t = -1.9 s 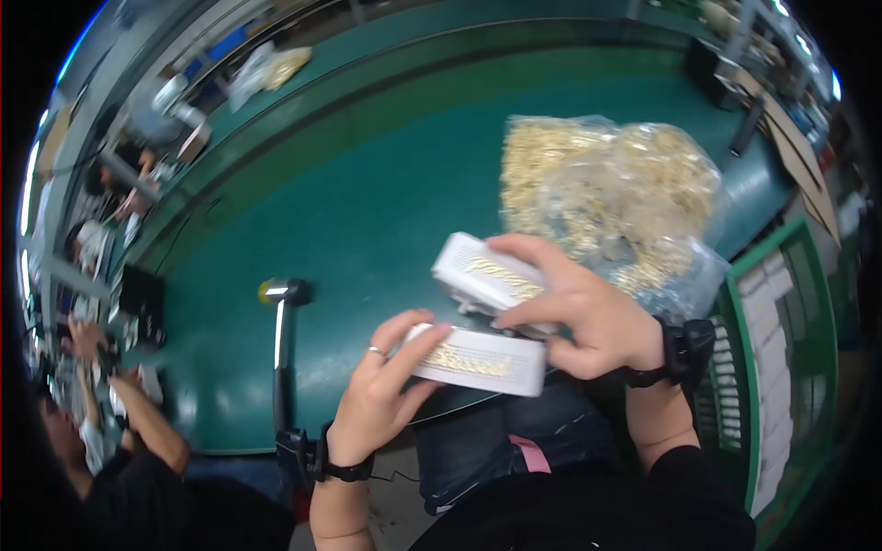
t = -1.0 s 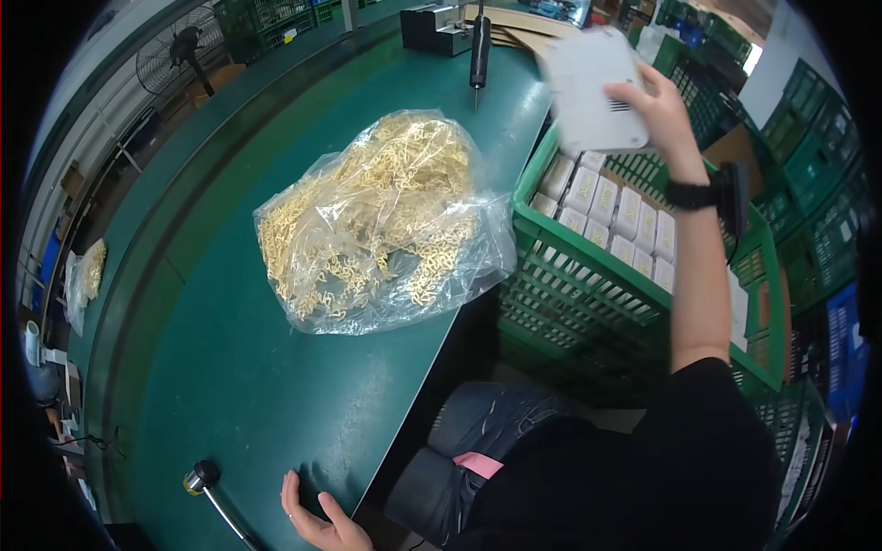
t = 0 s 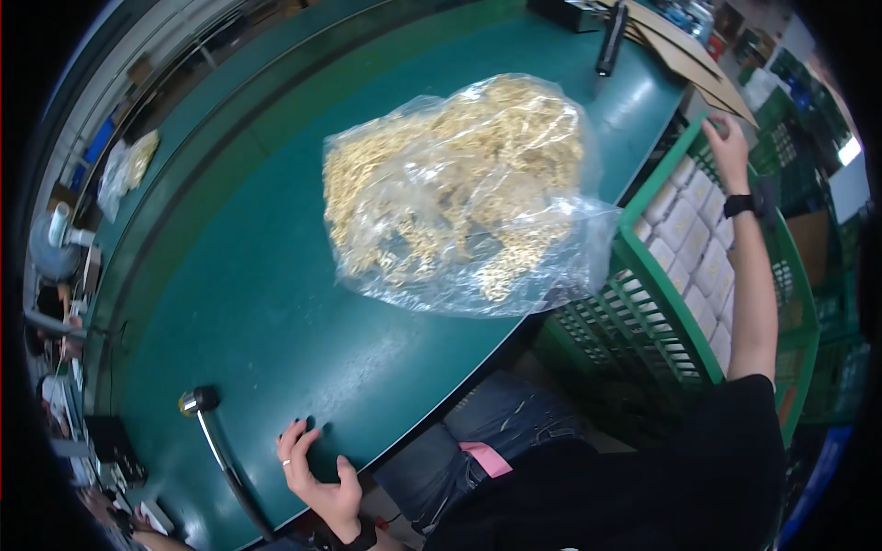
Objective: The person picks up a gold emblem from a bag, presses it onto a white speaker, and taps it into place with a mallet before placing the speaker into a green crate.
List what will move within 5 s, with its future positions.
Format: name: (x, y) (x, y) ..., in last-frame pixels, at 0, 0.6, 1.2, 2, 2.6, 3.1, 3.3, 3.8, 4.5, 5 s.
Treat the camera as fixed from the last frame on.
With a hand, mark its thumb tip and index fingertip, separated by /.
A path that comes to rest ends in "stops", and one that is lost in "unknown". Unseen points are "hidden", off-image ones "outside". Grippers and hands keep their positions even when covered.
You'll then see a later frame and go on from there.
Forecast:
white speaker: hidden (156, 530) (156, 530) (156, 530) (156, 530) (156, 530) (156, 530) (161, 444) (260, 444) (276, 421)
gold script emblem: hidden hidden hidden hidden (370, 407) (317, 494) (293, 456) (307, 329) (272, 287) (284, 384)
gold script emblem: hidden hidden hidden hidden hidden (294, 481) (271, 433) (290, 321) (288, 306) (281, 305)
left hand: (337, 462)/(316, 436) (339, 459)/(324, 437) (339, 457)/(325, 439) (346, 439)/(330, 425) (352, 451)/(323, 428) (311, 488)/(300, 482) (272, 475)/(256, 469) (157, 428)/(136, 433) (291, 477)/(237, 434) (288, 422)/(245, 392)
right hand: (702, 130)/(709, 131) (476, 215)/(436, 205) (471, 226)/(438, 203) (465, 193)/(458, 190) (396, 390)/(370, 411) (331, 493)/(316, 496) (303, 447)/(288, 446) (287, 318)/(278, 314) (275, 299)/(259, 277) (293, 392)/(281, 381)

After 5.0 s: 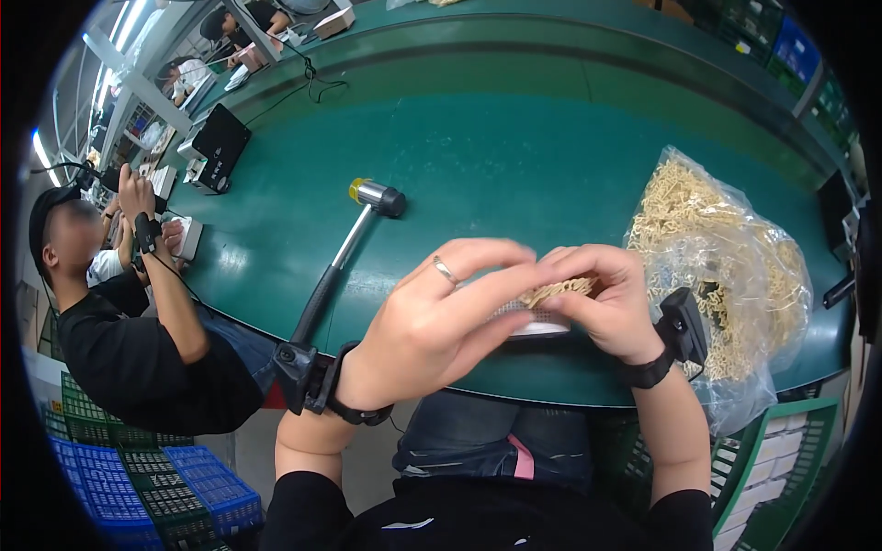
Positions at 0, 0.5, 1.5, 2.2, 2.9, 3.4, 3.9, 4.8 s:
white speaker: (531, 314) (503, 310) (523, 317) (507, 312) (490, 310) (516, 233) (511, 233) (526, 229)
mallet with black grip: (343, 256) (343, 256) (343, 256) (343, 256) (343, 256) (333, 250) (388, 269) (457, 272)
gold script emblem: (555, 291) (538, 316) (548, 278) (497, 316) (494, 310) (521, 219) (514, 215) (539, 215)
gold script emblem: (598, 231) (626, 233) (626, 270) (574, 251) (581, 261) (606, 225) (600, 222) (629, 210)
left hand: (517, 318)/(529, 263) (500, 320)/(508, 295) (520, 309)/(519, 291) (465, 331)/(492, 313) (361, 314)/(340, 266) (305, 331)/(317, 350) (344, 358)/(346, 378) (376, 377)/(371, 388)
right hand: (541, 300)/(543, 282) (568, 263)/(602, 269) (551, 307)/(610, 302) (537, 292)/(587, 280) (538, 341)/(585, 288) (549, 263)/(594, 246) (547, 262)/(564, 222) (552, 257)/(602, 219)

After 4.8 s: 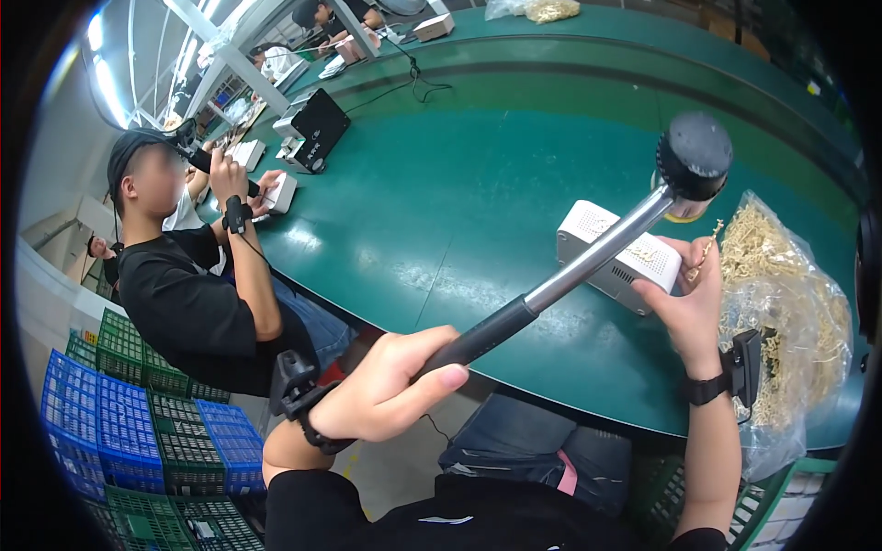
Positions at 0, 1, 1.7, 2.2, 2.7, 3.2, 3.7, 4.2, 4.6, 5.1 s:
white speaker: (616, 256) (612, 267) (608, 265) (613, 264) (609, 265) (608, 263) (611, 265) (615, 268) (614, 266) (643, 245)
white speaker: (278, 193) (278, 193) (278, 193) (278, 193) (278, 193) (278, 193) (278, 193) (278, 193) (278, 193) (364, 192)
mallet with black grip: (558, 287) (550, 308) (561, 324) (562, 322) (555, 335) (554, 350) (503, 283) (447, 234) (458, 259) (458, 259)
gold script emblem: (627, 245) (621, 247) (620, 248) (627, 246) (622, 244) (617, 246) (619, 248) (622, 249) (624, 246) (658, 226)
left hand: (467, 372)/(455, 382) (485, 374)/(475, 383) (477, 384)/(469, 386) (487, 384)/(482, 391) (491, 384)/(476, 398) (486, 402)/(472, 404) (439, 358)/(426, 382) (430, 303)/(424, 319) (413, 230)/(389, 207) (393, 201)/(373, 190)
right hand: (633, 286)/(681, 256) (650, 292)/(688, 261) (644, 292)/(677, 241) (653, 289)/(683, 243) (659, 288)/(684, 235) (640, 293)/(681, 260) unknown

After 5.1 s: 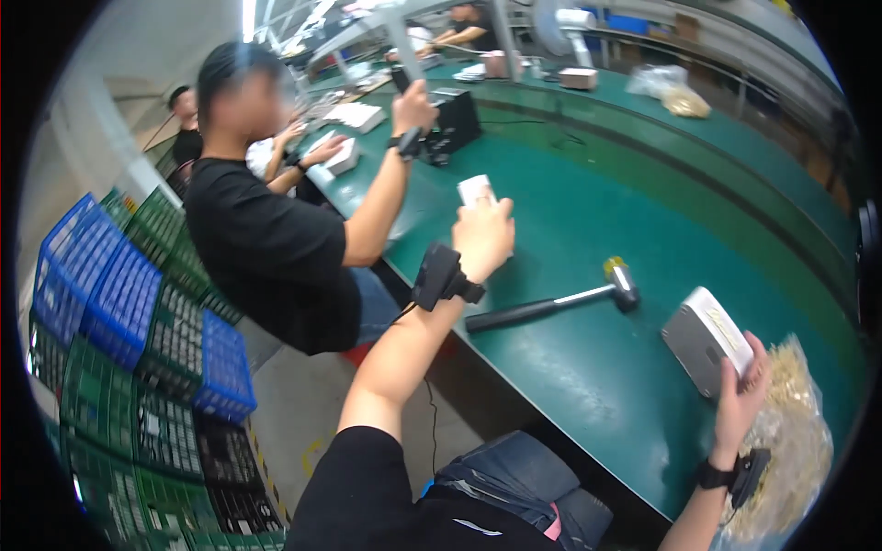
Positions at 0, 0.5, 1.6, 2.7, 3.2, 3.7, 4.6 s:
white speaker: (481, 202) (602, 333) (649, 378) (638, 379) (638, 379) (655, 391) (636, 389)
gold script emblem: hidden hidden (641, 440) (647, 376) (659, 382) (647, 383) (636, 386)
left hand: (510, 223)/(495, 205) (567, 351)/(593, 295) (667, 399)/(667, 395) (527, 355)/(539, 340) (615, 385)/(637, 352) (626, 386)/(653, 382) (577, 403)/(609, 362)
right hand: (726, 363)/(738, 351) (785, 395)/(780, 369) (662, 434)/(658, 422) (649, 392)/(652, 374) (670, 392)/(676, 371) (673, 408)/(683, 370) (652, 425)/(662, 397)

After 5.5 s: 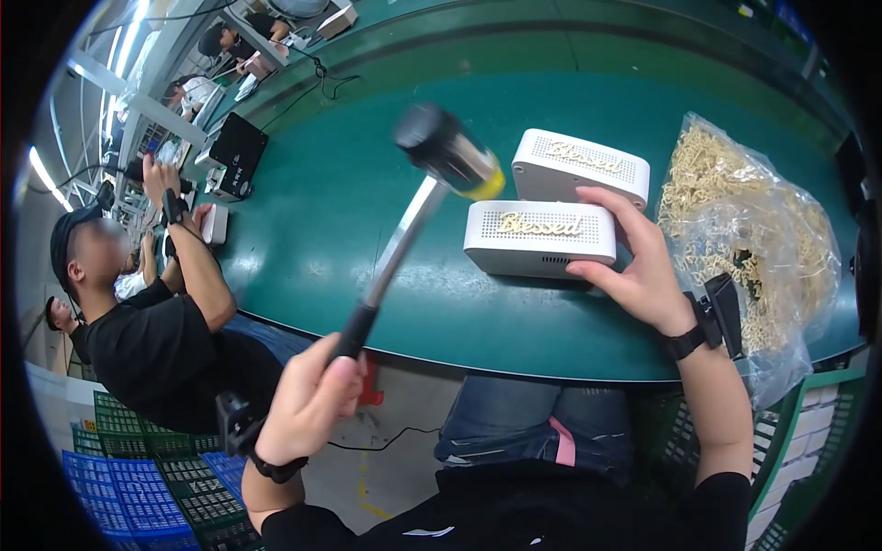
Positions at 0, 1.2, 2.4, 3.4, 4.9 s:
white speaker: (539, 238) (547, 232) (558, 222) (655, 248) hidden
mallet with black grip: (382, 282) (436, 301) (453, 306) (400, 214) (400, 214)
gold script emblem: (540, 226) (559, 223) (571, 199) (657, 254) hidden
left hand: (359, 359)/(365, 380) (395, 379)/(390, 391) (432, 364)/(425, 368) (546, 192)/(552, 133) (361, 289)/(346, 262)
right hand: (572, 267)/(580, 190) (572, 269)/(583, 184) (605, 245)/(619, 165) (614, 296)/(653, 235) unknown

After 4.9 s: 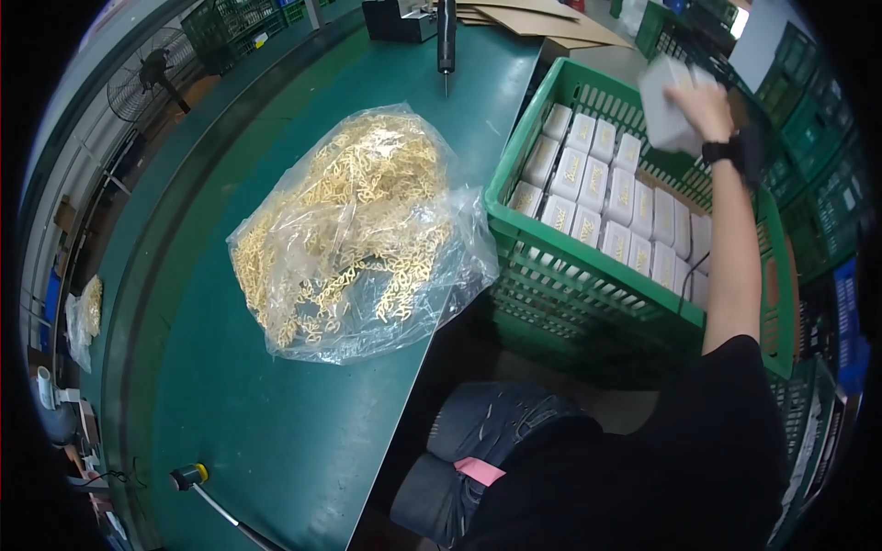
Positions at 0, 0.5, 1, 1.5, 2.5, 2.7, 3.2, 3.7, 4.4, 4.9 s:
white speaker: (670, 110) (652, 170) hidden hidden hidden hidden hidden hidden hidden hidden
white speaker: (675, 83) (645, 154) hidden hidden hidden hidden hidden hidden hidden hidden
white speaker: outside outside outside outside outside outside (289, 501) (269, 517) (285, 505) (285, 504)
gold script emblem: hidden hidden hidden hidden hidden hidden (289, 342) (284, 506) (274, 497) (276, 484)
left hand: outside outside outside outside outside outside (312, 535)/(260, 517) (316, 542)/(268, 534) (298, 512)/(273, 501) (292, 499)/(276, 493)
right hand: (664, 92)/(683, 95) (637, 154)/(654, 160) (459, 169)/(447, 165) (351, 279)/(339, 274) (334, 254)/(335, 248) (312, 255)/(316, 251) (294, 345)/(292, 345) (302, 518)/(259, 499) (307, 414)/(247, 376) (343, 420)/(286, 399)

